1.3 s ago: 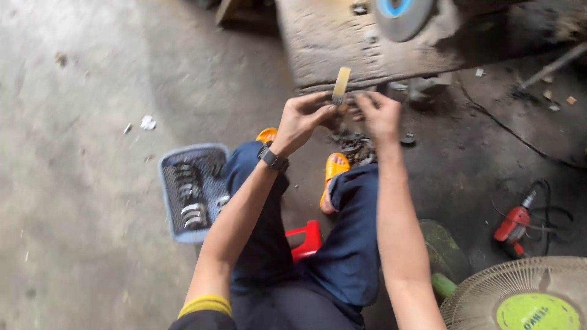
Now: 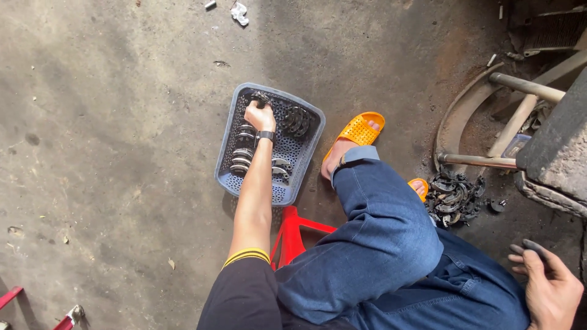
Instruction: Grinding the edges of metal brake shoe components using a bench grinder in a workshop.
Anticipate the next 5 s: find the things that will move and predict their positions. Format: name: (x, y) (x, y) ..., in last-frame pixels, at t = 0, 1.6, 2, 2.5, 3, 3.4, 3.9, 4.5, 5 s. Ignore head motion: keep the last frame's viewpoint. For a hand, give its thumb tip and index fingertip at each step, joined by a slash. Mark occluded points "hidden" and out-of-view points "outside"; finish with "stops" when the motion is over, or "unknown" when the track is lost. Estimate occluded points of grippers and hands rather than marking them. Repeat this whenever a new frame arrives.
curved gray metal brake shoe: hidden (472, 241) (471, 267) outside outside outside outside outside outside
right hand: (528, 250)/(526, 243) (470, 243)/(472, 241) (475, 267)/(475, 270) outside outside outside outside outside outside

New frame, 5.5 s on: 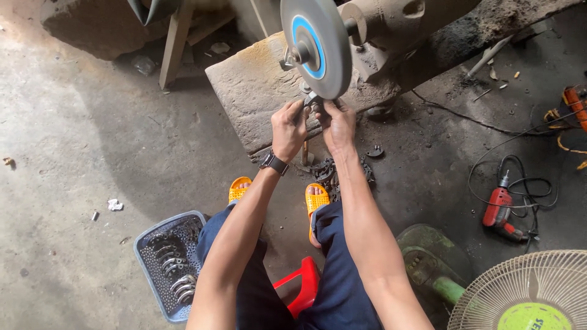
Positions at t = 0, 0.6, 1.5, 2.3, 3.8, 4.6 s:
curved gray metal brake shoe: (312, 98) (309, 97) (310, 98) (312, 100) (303, 108) (314, 107)
left hand: (307, 107)/(307, 108) (302, 110)/(303, 113) (304, 114)/(304, 118) (308, 118)/(305, 125) (300, 123)/(298, 114) (303, 113)/(305, 113)
right hand: (325, 95)/(323, 94) (318, 96)/(317, 96) (318, 96)/(316, 99) (320, 100)/(322, 98) (312, 108)/(315, 104) (324, 107)/(327, 105)

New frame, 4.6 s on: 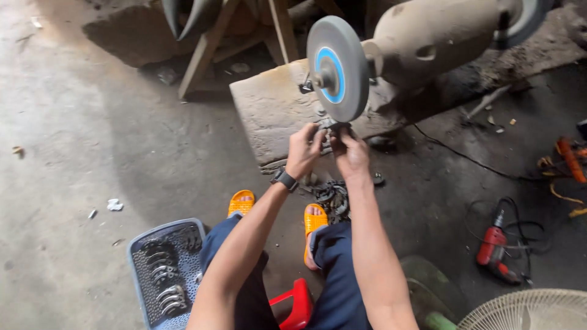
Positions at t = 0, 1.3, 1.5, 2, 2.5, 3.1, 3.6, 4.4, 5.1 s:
curved gray metal brake shoe: (330, 126) (330, 120) (331, 121) (329, 121) (331, 119) (322, 117) (334, 122) (317, 119) (321, 118)
left hand: (321, 130)/(322, 130) (327, 124)/(326, 122) (328, 125)/(328, 125) (321, 128)/(322, 125) (325, 123)/(325, 123) (315, 123)/(316, 125) (329, 125)/(329, 125) (305, 129)/(305, 127) (311, 125)/(311, 124)
right hand: (339, 127)/(341, 126) (343, 121)/(344, 122) (345, 121)/(346, 122) (339, 125)/(340, 124) (343, 119)/(342, 120) (331, 119)/(331, 117) (346, 122)/(346, 121) (323, 123)/(323, 121) (328, 123)/(328, 122)

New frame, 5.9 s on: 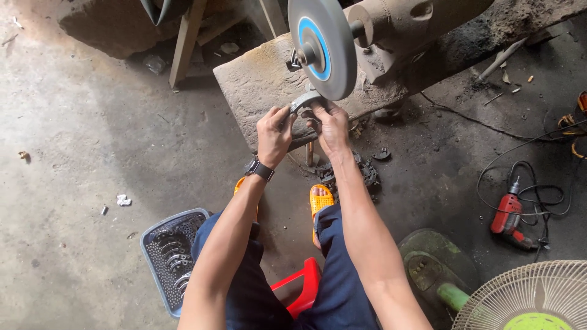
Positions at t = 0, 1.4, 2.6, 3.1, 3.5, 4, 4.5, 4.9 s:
left hand: (294, 114)/(296, 113) (291, 120)/(291, 117) (299, 118)/(300, 117) (302, 116)/(302, 116) (306, 112)/(307, 112) (291, 116)/(292, 114) (305, 107)/(306, 108) (302, 111)/(302, 110)
right hand: (314, 101)/(313, 98) (309, 106)/(310, 105) (317, 103)/(317, 100) (320, 101)/(319, 99) (327, 102)/(325, 100) (311, 108)/(312, 104) (324, 101)/(324, 99) (321, 105)/(321, 103)

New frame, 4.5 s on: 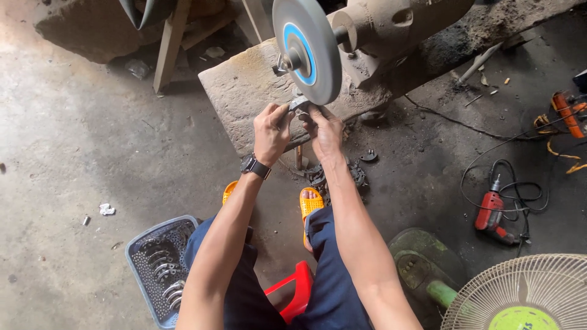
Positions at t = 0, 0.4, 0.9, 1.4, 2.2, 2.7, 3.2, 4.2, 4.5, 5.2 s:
curved gray metal brake shoe: (299, 103) (300, 107) (294, 101) (306, 105) (301, 107) (292, 107) (299, 107) (298, 103) (295, 107) (328, 110)
left hand: (291, 112)/(292, 113) (289, 116)/(288, 115) (283, 113)/(283, 113) (299, 113)/(299, 115) (292, 121)/(291, 123) (282, 122)/(281, 120) (291, 123)/(291, 126) (291, 111)/(292, 114) (283, 118)/(282, 117) (314, 113)/(316, 112)
right hand: (310, 106)/(310, 104) (307, 109)/(308, 108) (303, 107)/(302, 104) (319, 107)/(319, 105) (309, 110)/(309, 107) (299, 110)/(298, 106) (311, 108)/(310, 105) (312, 106)/(311, 104) (303, 114)/(303, 110) (338, 112)/(333, 117)

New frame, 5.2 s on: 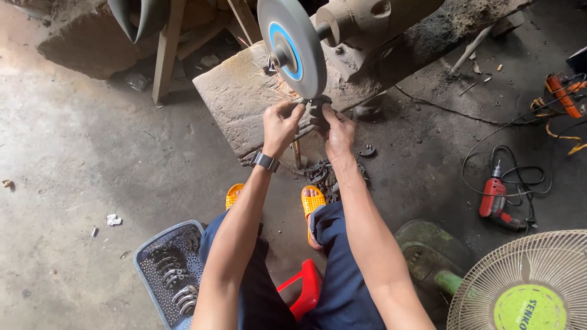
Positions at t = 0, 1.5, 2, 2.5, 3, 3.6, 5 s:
curved gray metal brake shoe: (315, 103) (301, 104) (291, 117) (244, 167) (111, 305) (143, 271) hidden
left hand: (302, 106)/(304, 106) (290, 110)/(291, 108) (282, 134)/(282, 130) (249, 192)/(244, 177) (127, 303)/(122, 306) (155, 266)/(152, 269) (222, 262)/(221, 258)
right hand: (325, 104)/(321, 109) (308, 104)/(308, 104) (299, 118)/(296, 117) (289, 155)/(287, 159) (289, 194)/(288, 194) (281, 191)/(284, 191) (365, 200)/(368, 201)

